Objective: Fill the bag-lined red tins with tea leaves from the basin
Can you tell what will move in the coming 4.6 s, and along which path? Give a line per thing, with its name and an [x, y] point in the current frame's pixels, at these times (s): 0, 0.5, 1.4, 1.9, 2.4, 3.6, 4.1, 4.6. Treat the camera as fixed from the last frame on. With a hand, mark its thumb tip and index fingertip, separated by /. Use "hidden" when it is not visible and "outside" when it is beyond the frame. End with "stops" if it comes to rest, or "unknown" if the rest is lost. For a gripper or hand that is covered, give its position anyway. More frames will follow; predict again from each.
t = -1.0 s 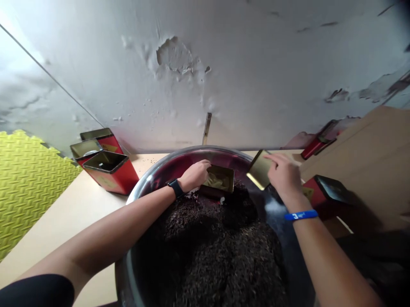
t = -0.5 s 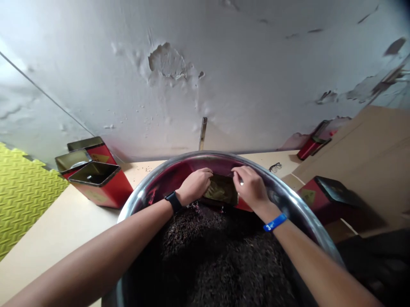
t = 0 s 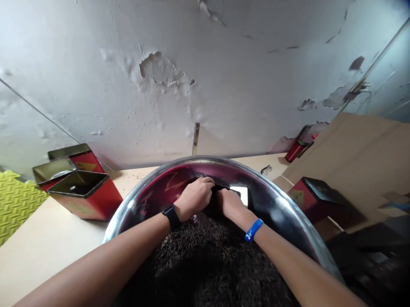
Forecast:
red rectangular tin: [215, 201] [208, 206] [213, 204] [213, 204] [213, 204] [211, 204] [211, 205] [215, 218]
translucent plastic liner bag: hidden [215, 186] [213, 191] [215, 191] [215, 184] [211, 192] [212, 193] [215, 218]
left hand: [210, 189]/[217, 187] [205, 178]/[207, 179] [195, 193]/[195, 192] [195, 188]/[197, 186] [203, 199]/[203, 192] [197, 199]/[195, 201] [204, 182]/[208, 179] [210, 201]/[205, 200]
right hand: [215, 197]/[212, 194] [227, 190]/[227, 189] [227, 186]/[229, 194] [231, 190]/[232, 191] [229, 198]/[233, 194] unknown

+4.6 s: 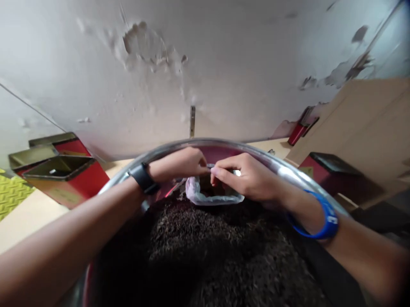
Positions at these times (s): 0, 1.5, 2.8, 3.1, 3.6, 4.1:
left hand: [207, 173]/[202, 175] [215, 184]/[219, 182] [214, 179]/[212, 178] [214, 179]/[214, 177] stops
right hand: [215, 171]/[216, 185] [198, 260]/[196, 256] [214, 181]/[222, 186] [216, 184]/[220, 185] [202, 239]/[197, 244] [205, 251]/[204, 259]

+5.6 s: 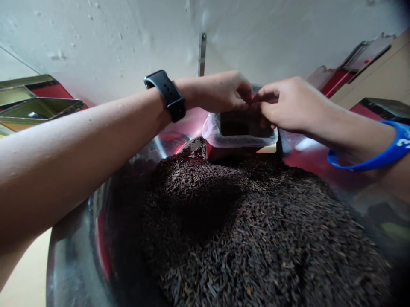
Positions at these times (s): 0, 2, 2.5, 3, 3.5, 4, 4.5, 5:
red rectangular tin: [240, 136] hidden [235, 141] [229, 133] [238, 133] [228, 142] [237, 134] [236, 136]
translucent plastic liner bag: [240, 128] hidden [238, 128] [238, 120] [241, 123] [223, 129] [241, 124] [240, 124]
right hand: [263, 107]/[253, 114] [236, 151]/[226, 156] [244, 117]/[237, 117] [229, 164]/[228, 167] [233, 185]/[229, 194] [235, 142]/[230, 145] [255, 108]/[254, 108] [255, 111]/[250, 113]

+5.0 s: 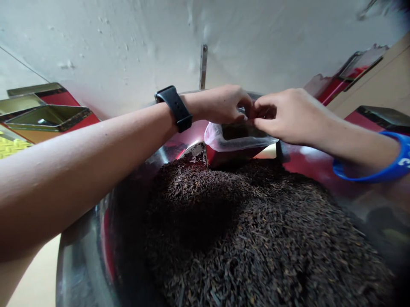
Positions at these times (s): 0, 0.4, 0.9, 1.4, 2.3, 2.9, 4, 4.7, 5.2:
red rectangular tin: [237, 142] [235, 140] [236, 141] [236, 141] [238, 140] [241, 136] [246, 131] [240, 131] [236, 132]
handful of dark tea leaves: hidden hidden hidden hidden hidden hidden hidden [237, 210] [233, 184]
left hand: [243, 120]/[251, 119] [245, 117]/[247, 117] [244, 116]/[244, 117] [244, 116]/[245, 119] [240, 115]/[249, 114] [240, 113]/[249, 114] [245, 108]/[248, 109] [238, 109]/[246, 110] [235, 111]/[238, 114]
right hand: [255, 120]/[251, 121] [258, 119]/[249, 119] [258, 115]/[248, 116] [255, 117]/[247, 117] [222, 231]/[194, 177] [220, 198]/[207, 188] [250, 244]/[230, 207] [250, 238]/[231, 218] [243, 214]/[226, 197]

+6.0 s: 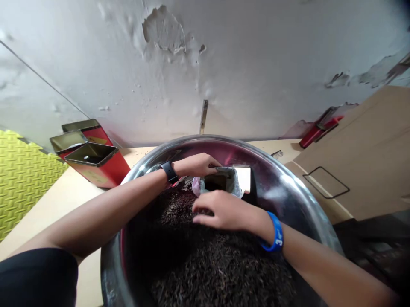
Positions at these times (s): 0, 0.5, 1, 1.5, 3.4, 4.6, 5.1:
red rectangular tin: [217, 184] [216, 182] [215, 183] [215, 183] [206, 189] stops
translucent plastic liner bag: [217, 182] [216, 178] [216, 180] [216, 179] [198, 181] [206, 180] [208, 183]
left hand: [219, 171]/[225, 171] [217, 173]/[224, 166] [215, 174]/[224, 168] [215, 173]/[224, 167] [207, 166]/[213, 166] [210, 166]/[211, 165] [214, 170]/[213, 169]
right hand: [197, 221]/[196, 214] outside/[195, 248] [191, 249]/[184, 221] [194, 288]/[179, 236] [200, 179]/[204, 175] [209, 177]/[213, 171] [209, 179]/[210, 172]

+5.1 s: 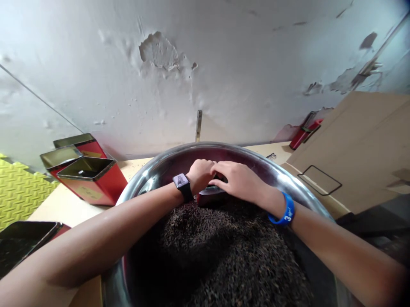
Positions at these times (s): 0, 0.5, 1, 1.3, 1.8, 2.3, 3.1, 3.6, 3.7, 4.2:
red rectangular tin: [211, 195] [218, 186] [225, 178] [217, 185] [219, 185] [211, 192] [219, 188] [219, 187] [216, 184] [217, 190]
translucent plastic liner bag: [211, 189] [219, 182] [227, 176] [218, 181] [219, 181] [206, 187] [219, 184] [219, 184] [216, 182] [218, 187]
handful of dark tea leaves: hidden hidden hidden hidden [196, 237] [216, 181] hidden hidden hidden hidden
handful of dark tea leaves: hidden hidden hidden hidden hidden hidden [213, 288] [215, 231] [219, 209] [227, 177]
right hand: [212, 183]/[213, 177] [188, 202]/[176, 184] [191, 205]/[182, 192] outside/[179, 252] [192, 254]/[192, 241] [211, 185]/[216, 185] outside/[214, 288] [223, 247]/[209, 237] [224, 223]/[212, 217] [225, 183]/[224, 176]

